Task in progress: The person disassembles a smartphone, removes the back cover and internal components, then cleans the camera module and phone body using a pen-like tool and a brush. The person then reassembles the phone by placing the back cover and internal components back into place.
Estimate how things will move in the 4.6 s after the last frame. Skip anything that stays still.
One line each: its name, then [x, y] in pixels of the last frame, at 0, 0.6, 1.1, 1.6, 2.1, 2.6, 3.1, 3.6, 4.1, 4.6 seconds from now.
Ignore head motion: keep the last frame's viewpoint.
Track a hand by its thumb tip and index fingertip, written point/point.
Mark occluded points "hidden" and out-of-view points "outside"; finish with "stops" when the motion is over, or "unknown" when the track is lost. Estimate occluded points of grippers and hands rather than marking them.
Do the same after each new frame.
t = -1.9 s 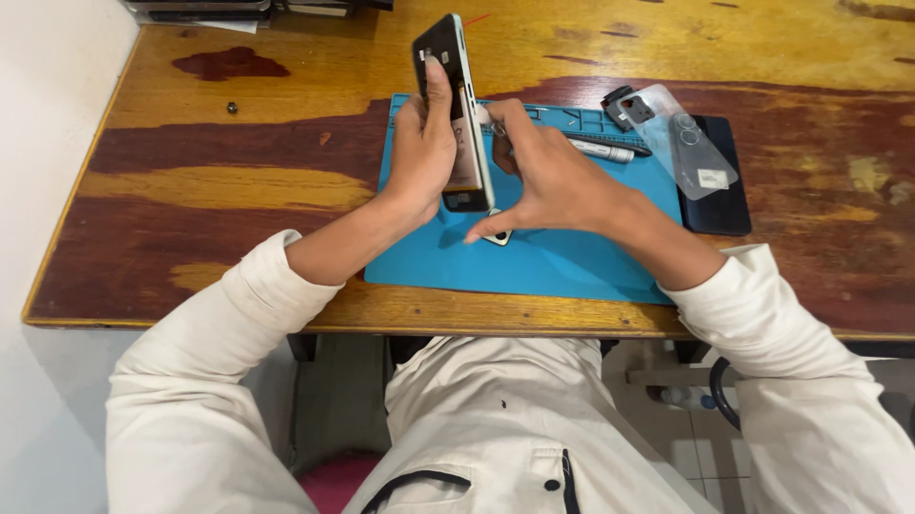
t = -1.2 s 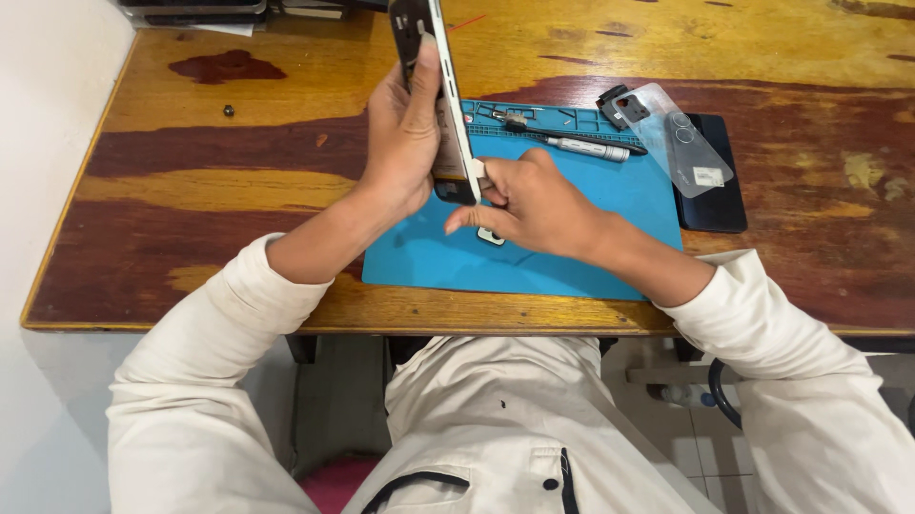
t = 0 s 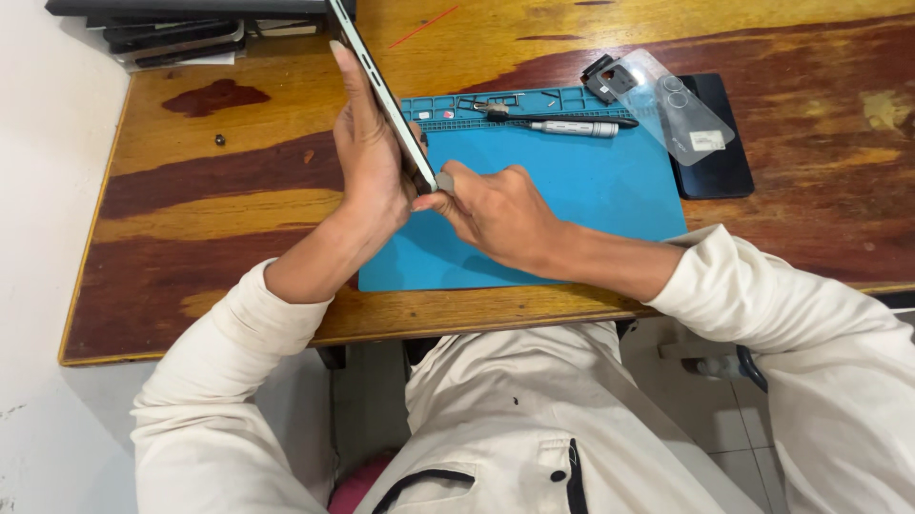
smartphone body with exposed battery: [386, 89] [376, 78] [435, 134] [451, 167] [478, 179] [491, 176] [472, 160] [393, 116] [339, 79] [320, 77]
black phone midframe with pale rim: [362, 46] [337, 34] [438, 78] [462, 113] [481, 115] [494, 118] [474, 106] [532, 144] [474, 168] [445, 174]
thin metal pry tool: [445, 183] [474, 122] [516, 72] [508, 81] [517, 66] [530, 55] [542, 45] [535, 82] [439, 125] [435, 118]
left hand: [340, 59]/[385, 115] [343, 45]/[373, 61] [418, 79]/[456, 106] [437, 110]/[466, 127] [473, 132]/[494, 124] [512, 157]/[507, 125] [428, 92]/[497, 111] [339, 52]/[408, 61] [255, 31]/[344, 19] [220, 48]/[318, 32]
right hand: [421, 207]/[453, 197] [438, 179]/[473, 138] [484, 91]/[471, 41] [484, 95]/[458, 60] [509, 76]/[492, 78] [520, 67]/[487, 75] [495, 69]/[485, 64] [503, 107]/[493, 119] [421, 154]/[429, 161] [426, 150]/[419, 131]

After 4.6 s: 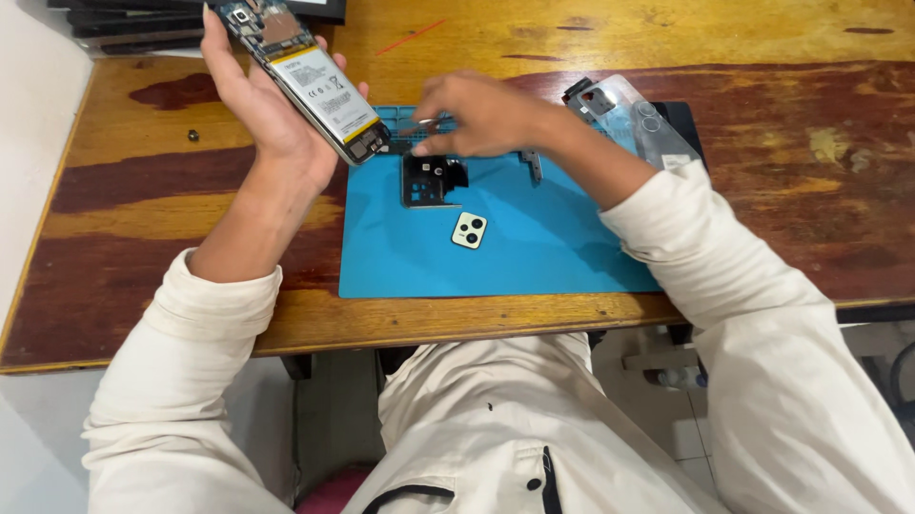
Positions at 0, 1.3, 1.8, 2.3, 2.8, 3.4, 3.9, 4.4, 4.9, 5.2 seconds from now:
smartphone body with exposed battery: [307, 79] [339, 141] [345, 161] [351, 177] [327, 182] [315, 187] [342, 159] stops
thin metal pry tool: [422, 127] [557, 109] [550, 109] [546, 90] [545, 98] [503, 137] [531, 128] [558, 119] [596, 110] [607, 110]
black-handled cleaning brush: [602, 133] [602, 133] [554, 133] [535, 95] [532, 103] [478, 138] [464, 141] [554, 117] [584, 119] [580, 126]
left hand: [204, 41]/[306, 33] [335, 50]/[359, 90] [354, 137]/[335, 87] [347, 166]/[323, 109] [319, 152]/[307, 120] [324, 159]/[310, 120] [350, 170]/[327, 130] [411, 248]/[420, 201] [412, 242]/[420, 203] [411, 240]/[416, 198]
right hand: [411, 158]/[404, 139] [548, 137]/[554, 130] [553, 141]/[551, 129] [538, 112]/[535, 97] [538, 115]/[538, 105] [494, 160]/[480, 140] [465, 163]/[474, 159] [544, 140]/[561, 134] [578, 134]/[609, 131] [586, 136]/[625, 123]

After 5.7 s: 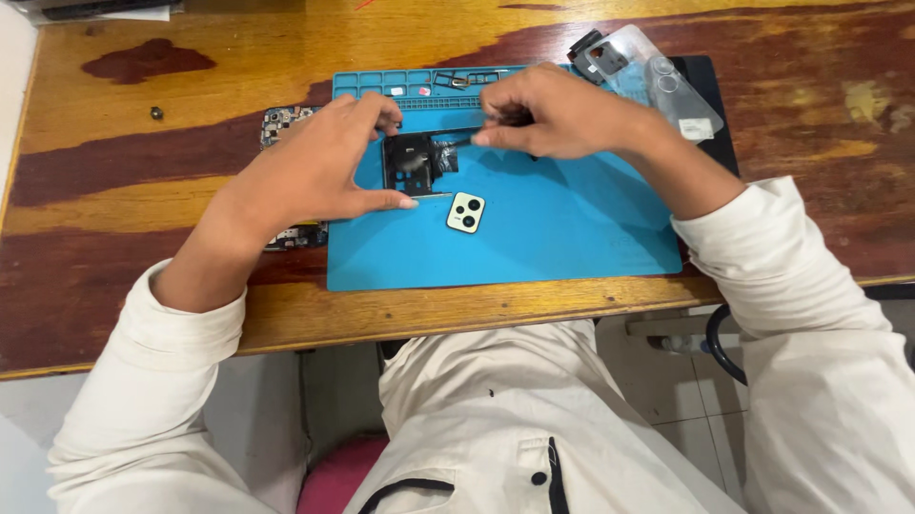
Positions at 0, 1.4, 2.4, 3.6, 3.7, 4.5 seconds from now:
black phone midframe with pale rim: [420, 160] [411, 134] [404, 133] [404, 133] [401, 123] [362, 84]
thin metal pry tool: hidden hidden [579, 87] [619, 60] [610, 63] [527, 108]
black-handled cleaning brush: [479, 140] [478, 124] [543, 117] [566, 108] [556, 104] [481, 139]
left hand: [407, 210]/[392, 122] [380, 123]/[383, 116] [383, 126]/[379, 111] [384, 122]/[385, 104] [378, 109]/[386, 81] [367, 62]/[329, 1]
right hand: [478, 146]/[522, 134] [514, 126]/[535, 121] [565, 116]/[581, 96] [599, 97]/[640, 88] [583, 91]/[622, 88] [503, 138]/[534, 128]

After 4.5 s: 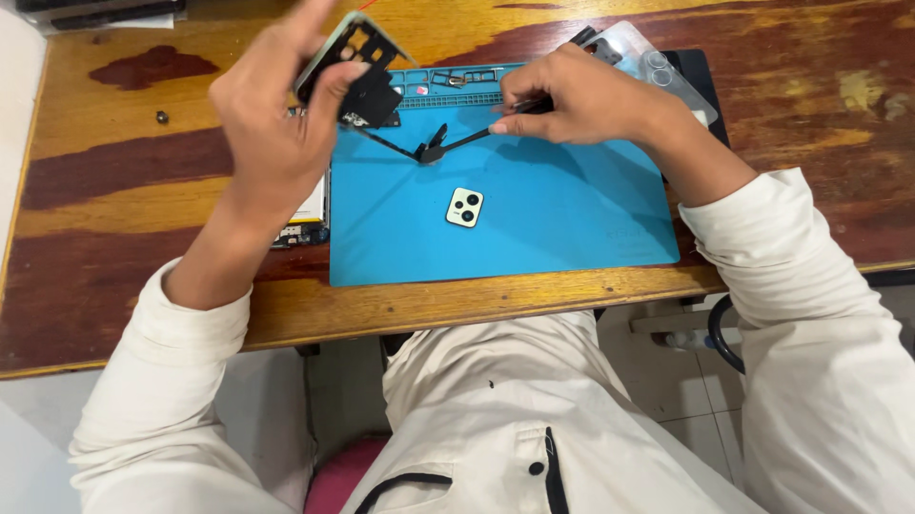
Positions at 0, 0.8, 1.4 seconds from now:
black phone midframe with pale rim: [360, 83] [434, 54] [391, 49]
thin metal pry tool: [523, 104] [515, 114] [567, 63]
black-handled cleaning brush: [479, 136] [476, 142] [516, 94]
left hand: [364, 61]/[327, 2] [432, 132]/[431, 117] [410, 124]/[401, 98]
right hand: [500, 135]/[530, 125] [500, 140]/[533, 121] [539, 102]/[586, 94]

